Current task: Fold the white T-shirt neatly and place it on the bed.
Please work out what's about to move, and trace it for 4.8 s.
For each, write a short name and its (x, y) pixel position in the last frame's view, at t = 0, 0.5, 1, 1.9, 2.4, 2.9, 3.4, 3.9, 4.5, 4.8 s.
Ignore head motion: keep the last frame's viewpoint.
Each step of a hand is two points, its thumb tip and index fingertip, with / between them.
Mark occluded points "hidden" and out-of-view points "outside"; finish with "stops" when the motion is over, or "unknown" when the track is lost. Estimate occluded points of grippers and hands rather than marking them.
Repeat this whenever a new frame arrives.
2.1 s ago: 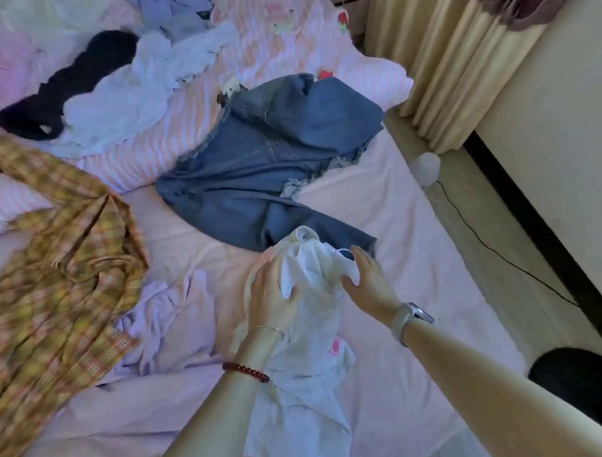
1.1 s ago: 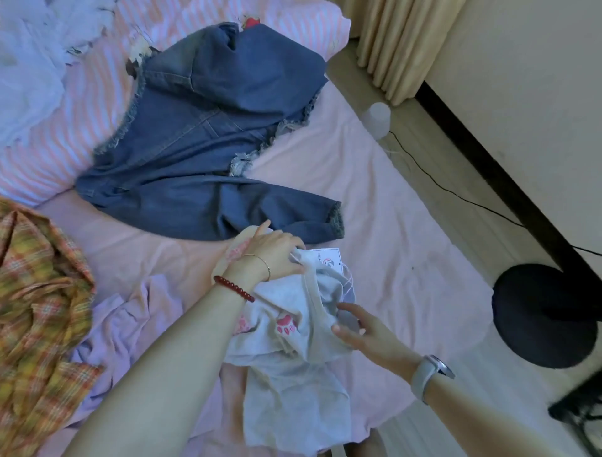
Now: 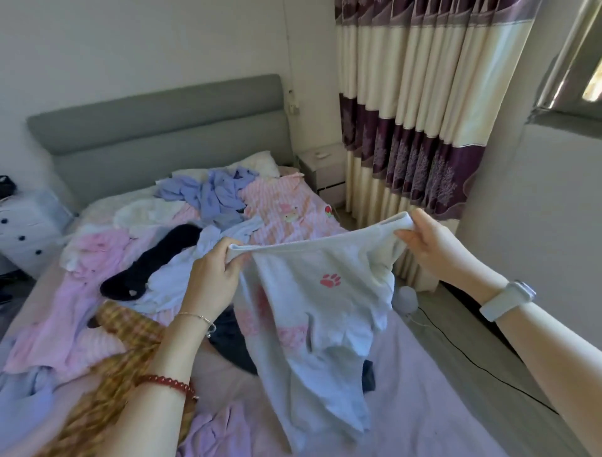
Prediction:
white T-shirt with pink paw prints: (315, 325) (324, 317) (331, 339) (327, 339) (332, 417) outside hidden outside outside (304, 443)
left hand: (247, 249)/(244, 255) (320, 259)/(314, 251) (308, 277)/(306, 280) (224, 222)/(243, 212) (227, 364)/(238, 358) outside unknown
right hand: (397, 228)/(410, 236) (354, 195)/(344, 204) (350, 207)/(334, 203) (376, 216)/(368, 199) (387, 351)/(396, 335) outside unknown

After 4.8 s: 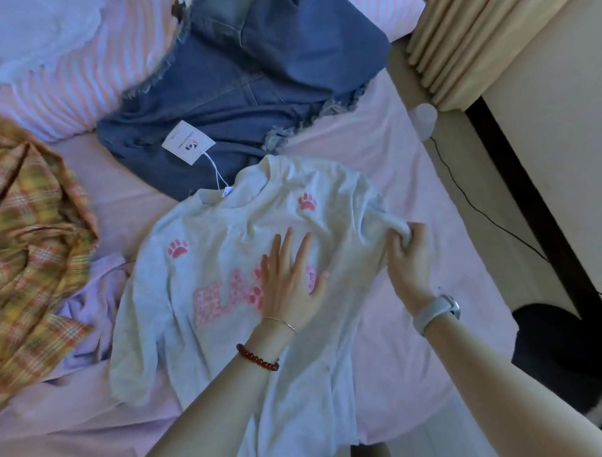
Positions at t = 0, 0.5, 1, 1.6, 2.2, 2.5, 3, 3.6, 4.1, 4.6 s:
white T-shirt with pink paw prints: (263, 306) (279, 300) (277, 307) (266, 326) (294, 335) (297, 338) (290, 328) (268, 350) (265, 344) (271, 337)
left hand: (323, 272)/(309, 237) (375, 304)/(352, 272) (293, 320)/(293, 311) (353, 412)/(341, 380) (335, 443)/(321, 402) (301, 453)/(275, 422) outside (95, 351)/(102, 359) (38, 347)/(52, 356) (82, 338)/(86, 322)
right hand: (395, 232)/(394, 236) (425, 250)/(427, 257) (373, 268)/(370, 265) (423, 366)/(424, 386) (437, 393)/(438, 408) (435, 411)/(437, 370) (307, 413)/(298, 380) (195, 377)/(188, 345) (162, 365)/(146, 333) (180, 314)/(197, 306)

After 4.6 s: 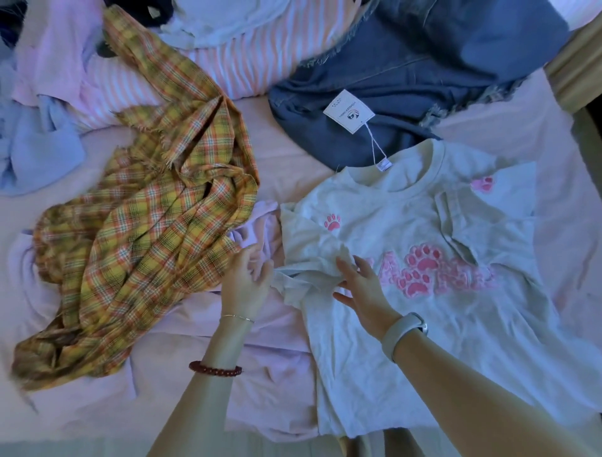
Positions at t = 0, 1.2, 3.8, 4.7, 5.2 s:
white T-shirt with pink paw prints: (428, 292) (427, 267) (454, 288) (438, 303) (431, 204)
left hand: (268, 255)/(262, 245) (335, 199)/(303, 176) (360, 269)/(365, 266) (347, 235)/(335, 216) unknown
right hand: (336, 257)/(339, 257) (470, 192)/(457, 184) (529, 227)/(524, 231) (477, 211)/(480, 207) (535, 101)/(528, 82)

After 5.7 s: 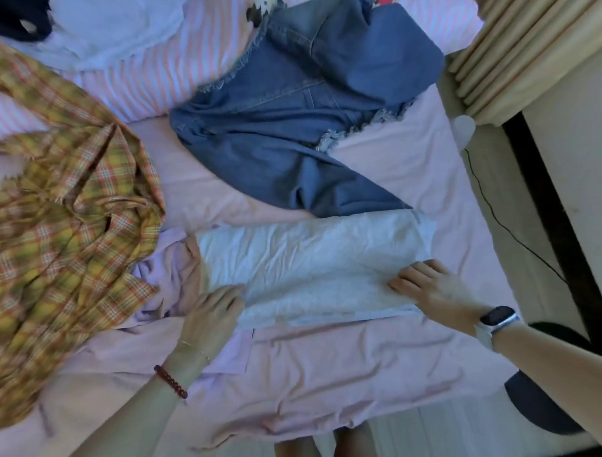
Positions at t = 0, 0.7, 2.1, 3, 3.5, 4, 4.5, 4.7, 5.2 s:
white T-shirt with pink paw prints: (315, 269) (309, 276) (323, 275) (256, 274) (255, 272) (259, 279) (258, 283) stops
left hand: (233, 314)/(241, 301) (246, 258)/(236, 237) (320, 270)/(324, 262) (214, 283)/(203, 262) (282, 327)/(270, 280) (243, 308)/(266, 289) (254, 340)/(268, 311) (253, 334)/(266, 312) (233, 267)/(218, 246)
right hand: (422, 281)/(396, 277) (336, 258)/(332, 235) (382, 255)/(389, 261) (254, 312)/(252, 282) (280, 321)/(302, 289) (316, 317)/(297, 282) (275, 280)/(264, 254) (273, 273)/(267, 250) (286, 270)/(282, 245)

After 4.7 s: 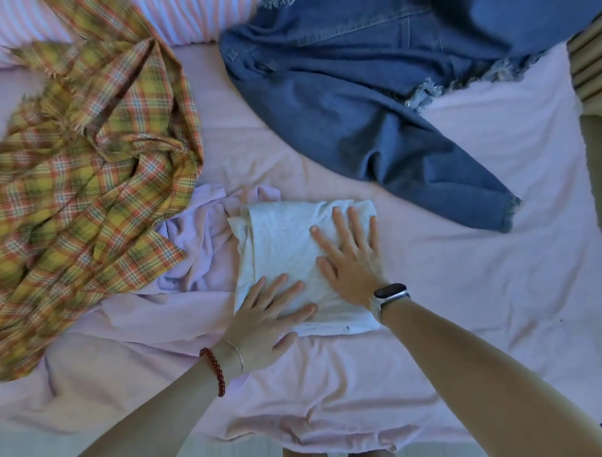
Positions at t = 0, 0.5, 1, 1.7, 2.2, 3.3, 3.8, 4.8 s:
white T-shirt with pink paw prints: (306, 266) (311, 268) (315, 268) (371, 312) outside outside outside outside
yellow plaid shirt: (99, 188) (99, 188) (99, 188) (99, 188) (99, 188) (99, 188) (65, 166) outside
pale lilac garment: (174, 306) (174, 306) (174, 306) (174, 306) (174, 306) (174, 306) (136, 222) (163, 317)
left hand: (292, 326)/(310, 302) (278, 242)/(262, 214) (286, 247)/(266, 239) (313, 295)/(294, 275) outside outside outside outside
right hand: (324, 256)/(318, 227) (343, 255)/(342, 223) (351, 261)/(365, 250) (422, 297)/(425, 267) outside/(28, 439) outside outside outside

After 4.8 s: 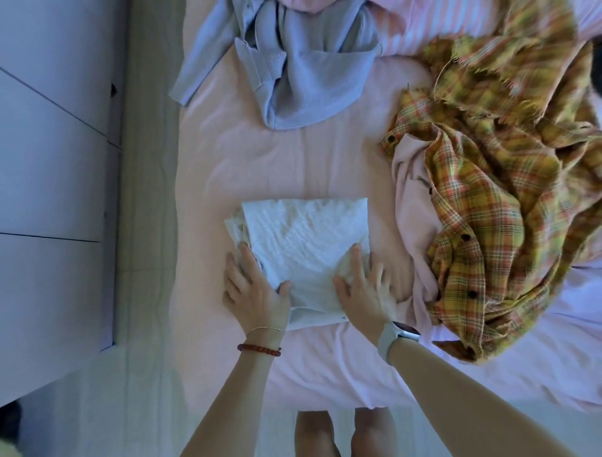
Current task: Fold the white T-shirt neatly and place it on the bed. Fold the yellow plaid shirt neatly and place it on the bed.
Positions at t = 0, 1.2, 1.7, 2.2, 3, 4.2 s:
white T-shirt with pink paw prints: (303, 259) (356, 262) stops
yellow plaid shirt: (508, 193) (519, 172) outside outside hidden hidden
right hand: (337, 276)/(355, 247) (577, 275)/(575, 235) unknown

